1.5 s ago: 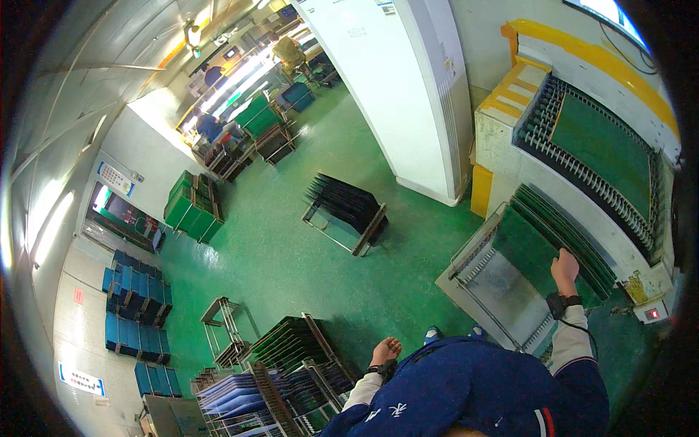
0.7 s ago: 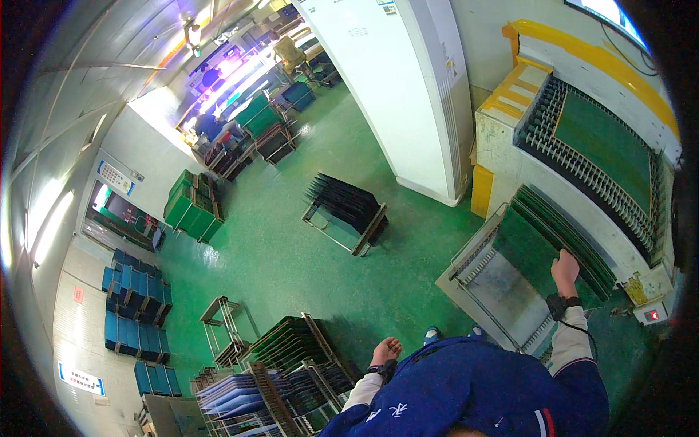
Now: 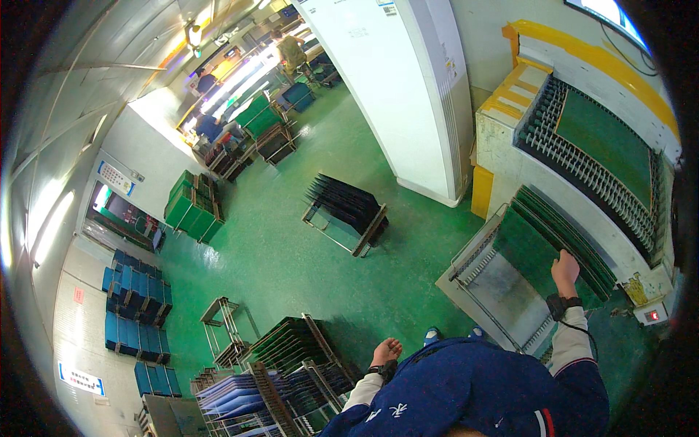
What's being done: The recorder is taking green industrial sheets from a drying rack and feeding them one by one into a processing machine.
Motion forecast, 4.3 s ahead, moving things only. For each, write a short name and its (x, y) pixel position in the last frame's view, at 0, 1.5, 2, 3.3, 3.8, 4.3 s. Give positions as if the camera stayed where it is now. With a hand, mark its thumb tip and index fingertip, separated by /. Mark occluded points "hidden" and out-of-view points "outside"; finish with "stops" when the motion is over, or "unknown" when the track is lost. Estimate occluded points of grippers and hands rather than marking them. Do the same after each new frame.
right hand: (557, 261)/(563, 258) (557, 260)/(562, 258) (557, 260)/(563, 258) (557, 260)/(562, 258) (556, 263)/(562, 259) (574, 256)/(579, 246)

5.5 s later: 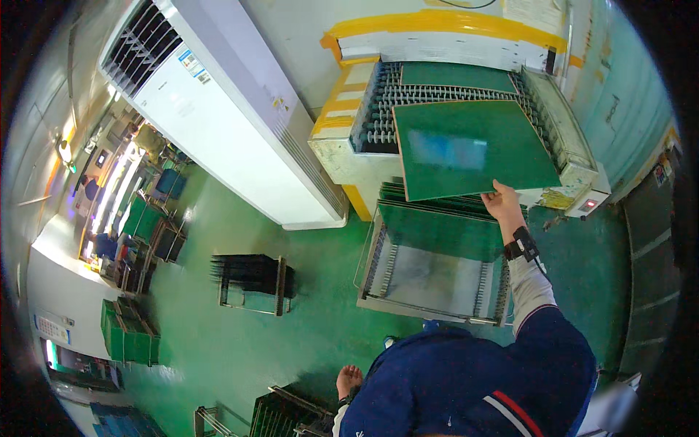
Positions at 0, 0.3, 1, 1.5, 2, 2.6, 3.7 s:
green circuit board sheet: (472, 147) (460, 139) (466, 128) (453, 117) stops
right hand: (499, 178)/(498, 182) (479, 177)/(473, 188) (477, 163)/(470, 169) (459, 207)/(462, 210) (457, 228)/(457, 222) stops

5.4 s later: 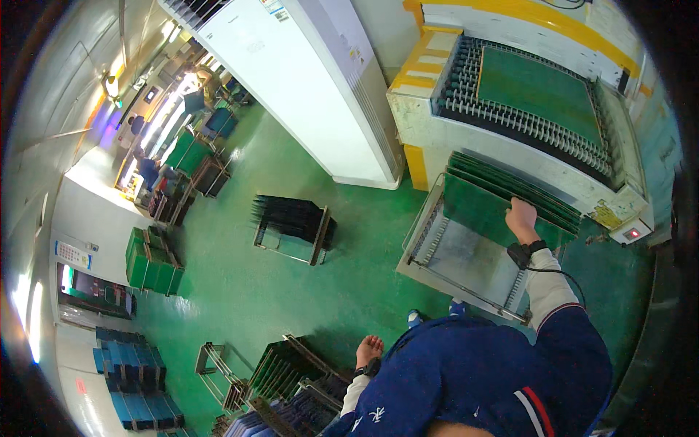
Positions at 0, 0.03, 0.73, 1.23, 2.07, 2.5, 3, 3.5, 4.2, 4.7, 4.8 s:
green circuit board sheet: (498, 216) (495, 216) (486, 228) (502, 208) (538, 172) (553, 168) (552, 155) (550, 147) (548, 142) stops
left hand: (369, 336)/(370, 338) (368, 336)/(369, 339) (372, 340)/(375, 341) (370, 334)/(371, 337) (375, 320)/(378, 322) (377, 323)/(376, 327) (374, 325)/(374, 328) (372, 327)/(373, 330) (372, 330)/(371, 335) stops
right hand: (509, 210)/(515, 207) (508, 209)/(513, 206) (508, 207)/(512, 197) (523, 194)/(532, 190) (574, 218)/(567, 213) (567, 210)/(560, 204) (545, 199)/(532, 204) (543, 187)/(531, 194) (541, 180)/(528, 186) (537, 174)/(525, 180) (538, 174)/(526, 180)

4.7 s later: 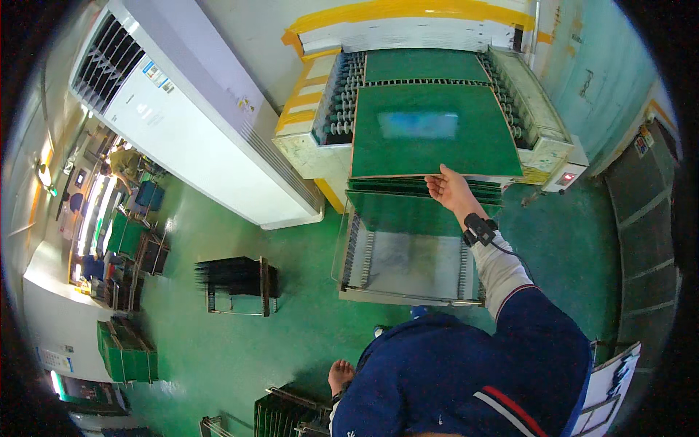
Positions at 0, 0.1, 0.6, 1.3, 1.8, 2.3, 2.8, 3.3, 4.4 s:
green circuit board sheet: (433, 129) (437, 130) (435, 123) (403, 117) stops
right hand: (442, 166)/(432, 175) (444, 165)/(434, 174) (445, 160)/(435, 169) (425, 183)/(429, 191) (423, 208)/(425, 201) (428, 208)/(434, 205) stops

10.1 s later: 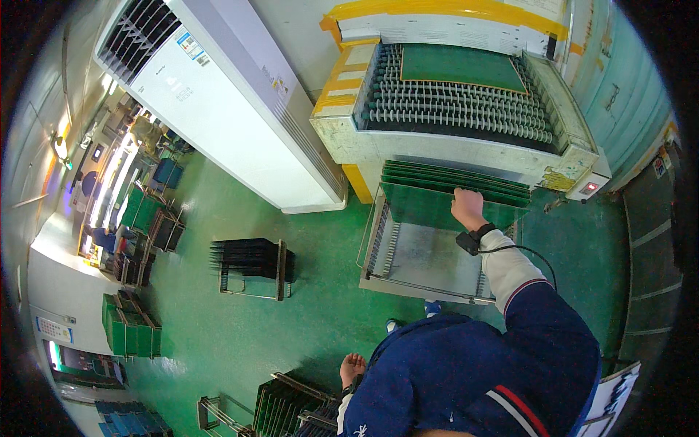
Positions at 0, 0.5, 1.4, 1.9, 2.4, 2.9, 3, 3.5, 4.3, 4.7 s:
green circuit board sheet: (448, 208) (449, 208) (449, 208) (447, 208) (448, 207) (449, 208) (449, 204) (456, 150) (465, 113) (466, 103)
right hand: (456, 202)/(460, 199) (456, 202)/(460, 199) (457, 200)/(460, 199) (457, 201)/(459, 200) (458, 200)/(459, 199) (457, 202)/(462, 199) (460, 197)/(467, 193) (510, 152)/(512, 149) (482, 148)/(477, 153) (477, 139)/(469, 143)

